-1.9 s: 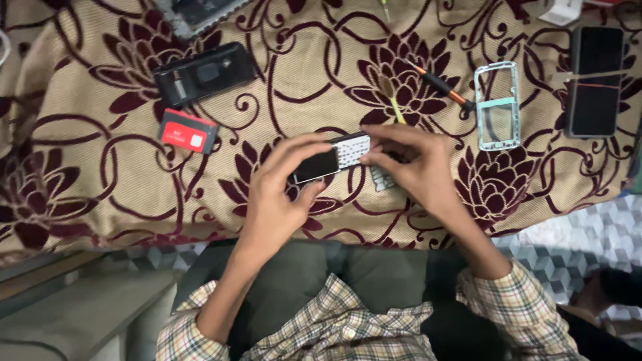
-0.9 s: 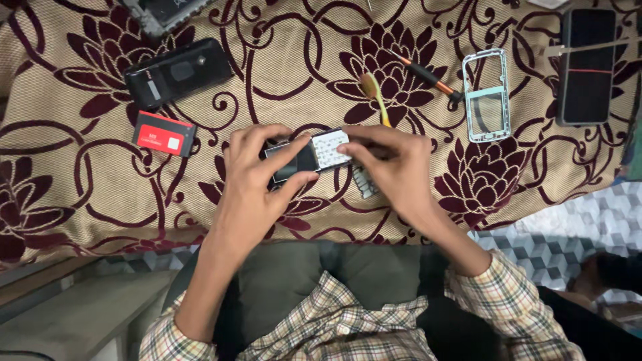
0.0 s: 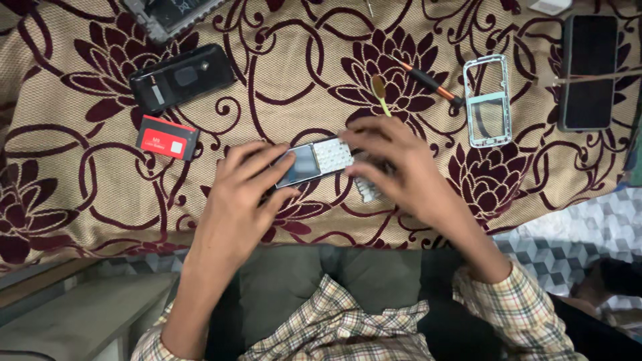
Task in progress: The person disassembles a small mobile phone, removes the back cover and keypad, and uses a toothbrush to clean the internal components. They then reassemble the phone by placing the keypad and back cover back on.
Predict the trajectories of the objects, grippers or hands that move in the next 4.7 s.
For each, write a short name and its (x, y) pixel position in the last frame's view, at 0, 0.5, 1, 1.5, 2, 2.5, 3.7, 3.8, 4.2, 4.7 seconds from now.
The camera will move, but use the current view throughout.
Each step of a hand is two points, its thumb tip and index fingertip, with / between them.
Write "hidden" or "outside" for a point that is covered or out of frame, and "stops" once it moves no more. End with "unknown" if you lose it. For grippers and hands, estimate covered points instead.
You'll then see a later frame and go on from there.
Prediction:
left hand: (298, 194)/(293, 153) (298, 197)/(298, 161) (289, 193)/(287, 156) (293, 196)/(279, 137) (293, 189)/(281, 147) (275, 184)/(287, 161) (281, 174)/(290, 156) (281, 174)/(290, 156) (289, 180)/(294, 161) (288, 176)/(291, 159)
right hand: (348, 174)/(339, 140) (339, 184)/(326, 161) (335, 181)/(321, 147) (325, 195)/(320, 165) (326, 190)/(322, 177) (327, 194)/(331, 187) stops

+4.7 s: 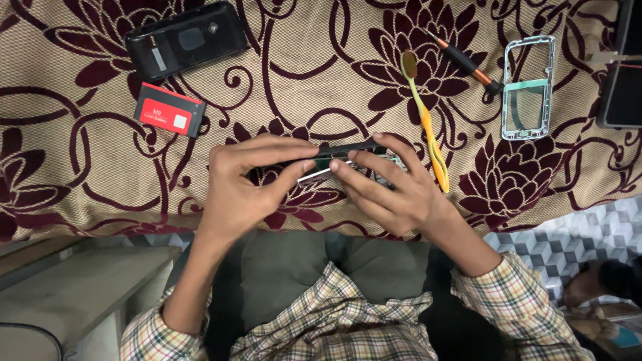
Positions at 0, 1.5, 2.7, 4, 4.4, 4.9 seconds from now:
small black keypad phone body with screen: (327, 159) (325, 163) (324, 161) (320, 163) (317, 161) (310, 169)
left hand: (306, 163)/(311, 145) (301, 172)/(313, 153) (299, 167)/(314, 151) (295, 169)/(308, 152) (292, 173)/(310, 153) (288, 175)/(309, 152)
right hand: (345, 186)/(348, 179) (344, 193)/(347, 189) (343, 187)/(339, 175) (342, 190)/(334, 182) (335, 184)/(323, 166) (329, 189)/(320, 177)

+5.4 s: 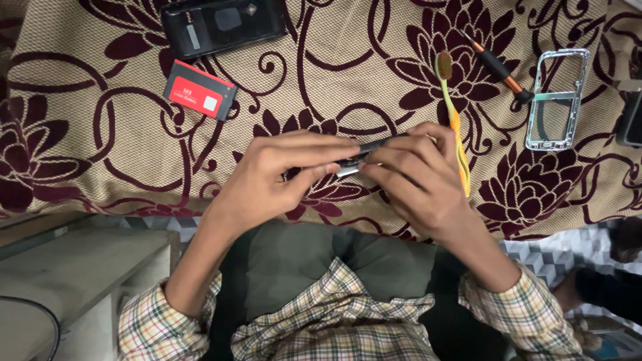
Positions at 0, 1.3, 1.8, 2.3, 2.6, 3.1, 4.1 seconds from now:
small black keypad phone body with screen: (356, 155) (341, 151) (342, 152) (342, 152) (342, 151) (352, 156) (344, 149)
left hand: (332, 168)/(354, 148) (329, 156)/(339, 136) (326, 150)/(337, 134) (326, 151)/(337, 141) (324, 147)/(324, 140) (321, 160)/(335, 140) (319, 162)/(333, 134)
right hand: (373, 183)/(368, 167) (374, 171)/(353, 155) (371, 175)/(354, 157) (362, 195)/(355, 176) (360, 191)/(360, 178) (364, 188)/(369, 186) (361, 183)/(369, 182)

